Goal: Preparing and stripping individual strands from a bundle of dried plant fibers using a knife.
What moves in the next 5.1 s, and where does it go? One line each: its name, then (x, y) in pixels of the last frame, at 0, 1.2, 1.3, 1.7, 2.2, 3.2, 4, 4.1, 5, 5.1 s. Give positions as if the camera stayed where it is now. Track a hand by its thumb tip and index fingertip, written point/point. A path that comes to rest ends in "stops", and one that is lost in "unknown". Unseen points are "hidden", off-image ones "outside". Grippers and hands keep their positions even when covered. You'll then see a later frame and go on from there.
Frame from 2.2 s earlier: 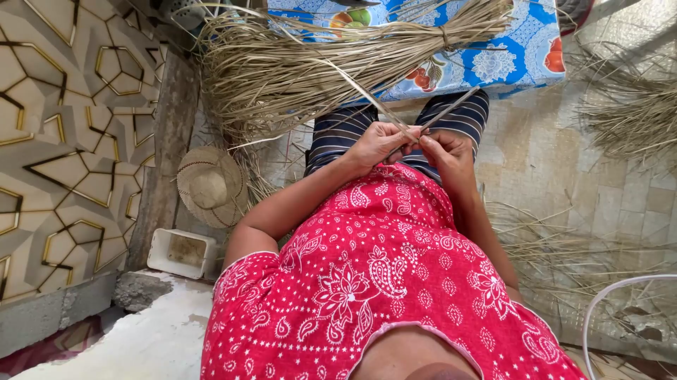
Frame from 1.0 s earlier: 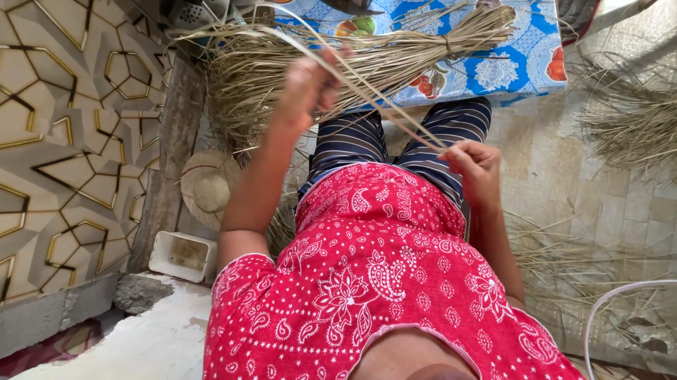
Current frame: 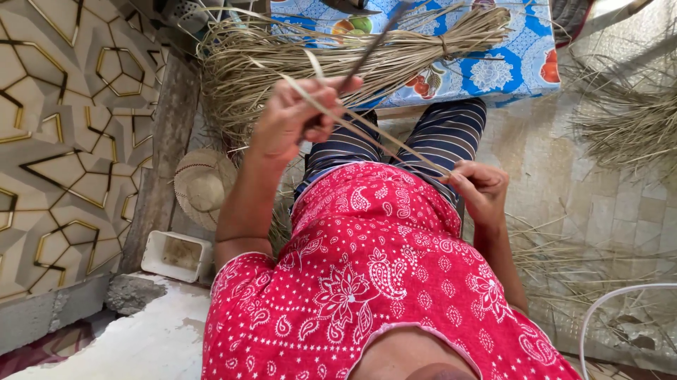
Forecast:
long thin knife with dark handle: (355, 70) (424, 137) (424, 138) (419, 136) (419, 131) hidden (439, 143) (441, 143) (401, 72) (385, 57)
split strand of dried fiber: (365, 129) (384, 94) (388, 96) (382, 98) (379, 111) (432, 82) (414, 95) (412, 95) (413, 107) (407, 101)
left hand: (331, 88)/(350, 76) (411, 152)/(412, 156) (415, 157)/(415, 150) (412, 146)/(404, 163) (404, 139)/(399, 153) outside (420, 149)/(432, 147) (422, 150)/(433, 151) (393, 74)/(394, 81) (376, 63)/(380, 71)
right hand: (449, 177)/(448, 184) (424, 151)/(417, 158) (426, 150)/(419, 157) (412, 155)/(407, 163) (410, 158)/(408, 168) (478, 138)/(471, 147) (440, 147)/(433, 153) (438, 148)/(433, 155) (447, 161)/(441, 166) (460, 168)/(455, 169)

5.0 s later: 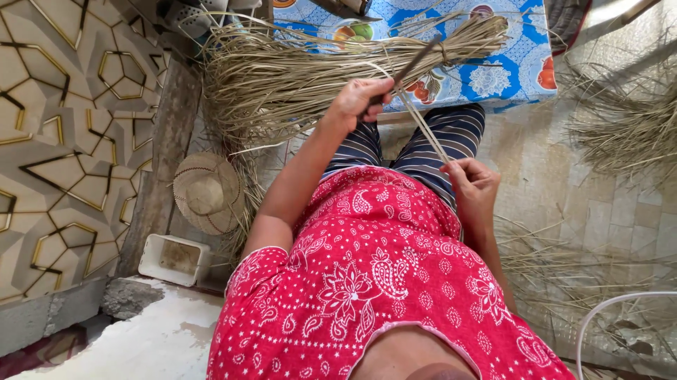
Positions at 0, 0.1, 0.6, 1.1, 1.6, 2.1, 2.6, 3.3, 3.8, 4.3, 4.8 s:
long thin knife with dark handle: (400, 77) (384, 63) (301, 23) (439, 136) (344, 45) (434, 145) (408, 99) (424, 120) (435, 135) (380, 71) (406, 108)
split strand of dried fiber: (413, 111) (407, 106) (439, 104) (405, 103) (461, 127) (392, 106) (394, 101) (451, 96) (387, 91) (418, 103) (460, 103)
left hand: (392, 79)/(394, 86) (376, 68)/(380, 76) (304, 7)/(309, 29) (426, 140)/(434, 139) (335, 46)/(347, 58) (421, 150)/(416, 166) (397, 103)/(391, 124) (355, 93)/(363, 97) (430, 142)/(414, 161) (383, 60)/(392, 70) (312, 24)/(309, 27)
right hand: (446, 165)/(441, 169) (459, 171)/(454, 173) (470, 151)/(463, 154) (446, 148)/(438, 156) (500, 169)/(493, 173) (436, 155)/(430, 165) (442, 158)/(436, 168) (469, 136)/(459, 141) (434, 152)/(431, 160) (482, 161)/(476, 170) (498, 148)/(491, 156)

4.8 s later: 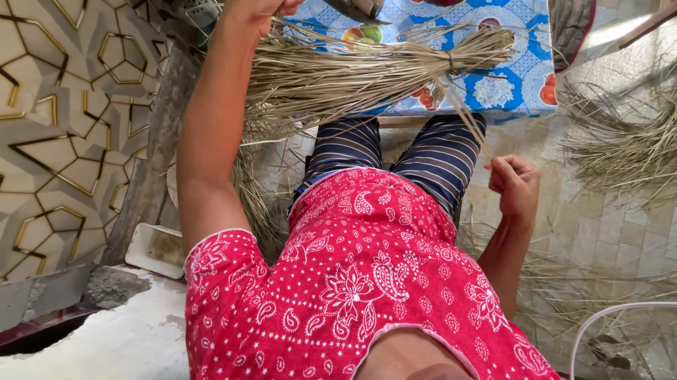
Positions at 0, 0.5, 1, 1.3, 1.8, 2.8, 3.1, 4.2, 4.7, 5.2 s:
long thin knife with dark handle: (412, 112) (430, 144) (435, 132) (406, 88) (376, 55) (408, 118) (395, 100) (282, 16) hidden hidden
split strand of dried fiber: (463, 111) (412, 92) (417, 99) (413, 107) (428, 113) (393, 110) (394, 113) (360, 100) (340, 103) (408, 109)
left hand: (325, 20)/(322, 24) (407, 147)/(421, 147) (420, 136)/(428, 136) (399, 89)/(403, 95) (370, 57)/(375, 67) (397, 124)/(402, 123) (383, 107)/(388, 107) (280, 24)/(284, 33) unknown
right hand: (497, 158)/(490, 166) (445, 150)/(437, 158) (441, 160)/(435, 167) (448, 175)/(443, 180) (519, 198)/(512, 202) (416, 146)/(412, 149) (420, 160)/(418, 165) (451, 185)/(447, 189) (459, 191)/(459, 199) (463, 172)/(458, 179)

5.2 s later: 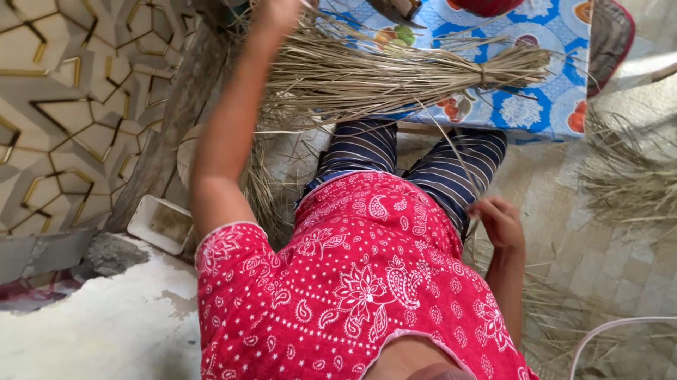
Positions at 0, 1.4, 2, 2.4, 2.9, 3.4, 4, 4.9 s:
long thin knife with dark handle: hidden hidden (396, 167) (451, 160) (444, 152) (406, 95) (455, 158) (402, 97)
split strand of dried fiber: (439, 129) (424, 126) (477, 123) (439, 117) (428, 117) (434, 138) (453, 130) (434, 147)
left hand: (334, 13)/(348, 7) (388, 54)/(384, 60) (386, 176)/(390, 165) (443, 168)/(444, 164) (430, 158)/(435, 161) (407, 93)/(418, 99) (455, 164)/(444, 173) (399, 89)/(410, 99)
right hand: (485, 200)/(479, 206) (460, 213)/(459, 221) (473, 170)/(469, 175) (442, 174)/(441, 175) (444, 182)/(443, 191) (471, 193)/(469, 193) (455, 174)/(452, 178) (474, 196)/(472, 199)

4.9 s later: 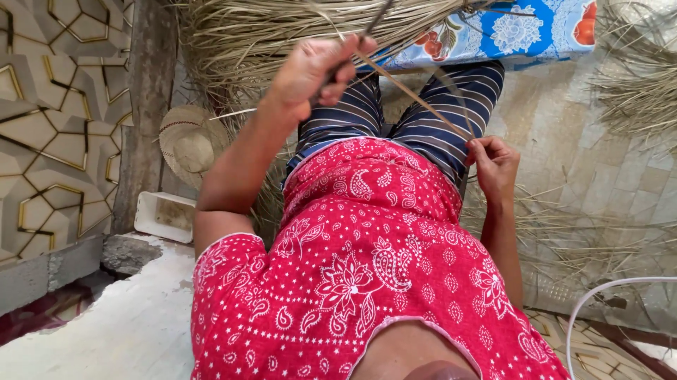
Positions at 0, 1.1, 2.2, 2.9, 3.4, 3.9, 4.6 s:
long thin knife with dark handle: (358, 44) (436, 82) (444, 114) (394, 29) (442, 126) (439, 78) (391, 129)
split strand of dried fiber: (413, 95) (413, 80) (419, 68) (409, 66) (403, 80) (401, 72) (458, 75)
left hand: (351, 34)/(370, 45) (421, 89)/(423, 100) (440, 122)/(433, 133) (391, 33)/(395, 44) (438, 127)/(432, 142) (426, 86)/(431, 96) (377, 135)/(387, 132)
right hand: (469, 141)/(467, 145) (444, 146)/(441, 149) (437, 126)/(435, 136) (448, 148)/(447, 155) (437, 138)/(433, 141) (442, 146)/(438, 147) (474, 120)/(470, 125)

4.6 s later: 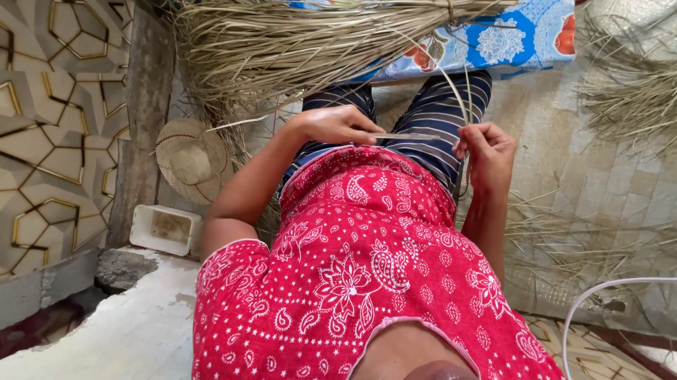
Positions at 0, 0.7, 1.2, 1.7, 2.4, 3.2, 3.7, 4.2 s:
long thin knife with dark handle: (386, 136) (429, 122) (392, 59) (406, 76) (424, 99) (419, 136) (375, 74) (408, 125)
split strand of dried fiber: (450, 84) (392, 93) (400, 87) (422, 79) (406, 78) (383, 79) (371, 98) (400, 79)
left hand: (372, 142)/(382, 139) (413, 130)/(424, 125) (386, 68)/(391, 68) outside/(337, 15) (414, 106)/(415, 109) (407, 143)/(410, 145) (365, 79)/(362, 87) (391, 131)/(406, 124)
right hand: (466, 127)/(462, 132) (425, 136)/(425, 143) (441, 163)/(438, 164) (449, 151)/(447, 157) (431, 152)/(430, 157) (416, 148)/(416, 154) (421, 173)/(421, 181) (428, 142)/(427, 146)

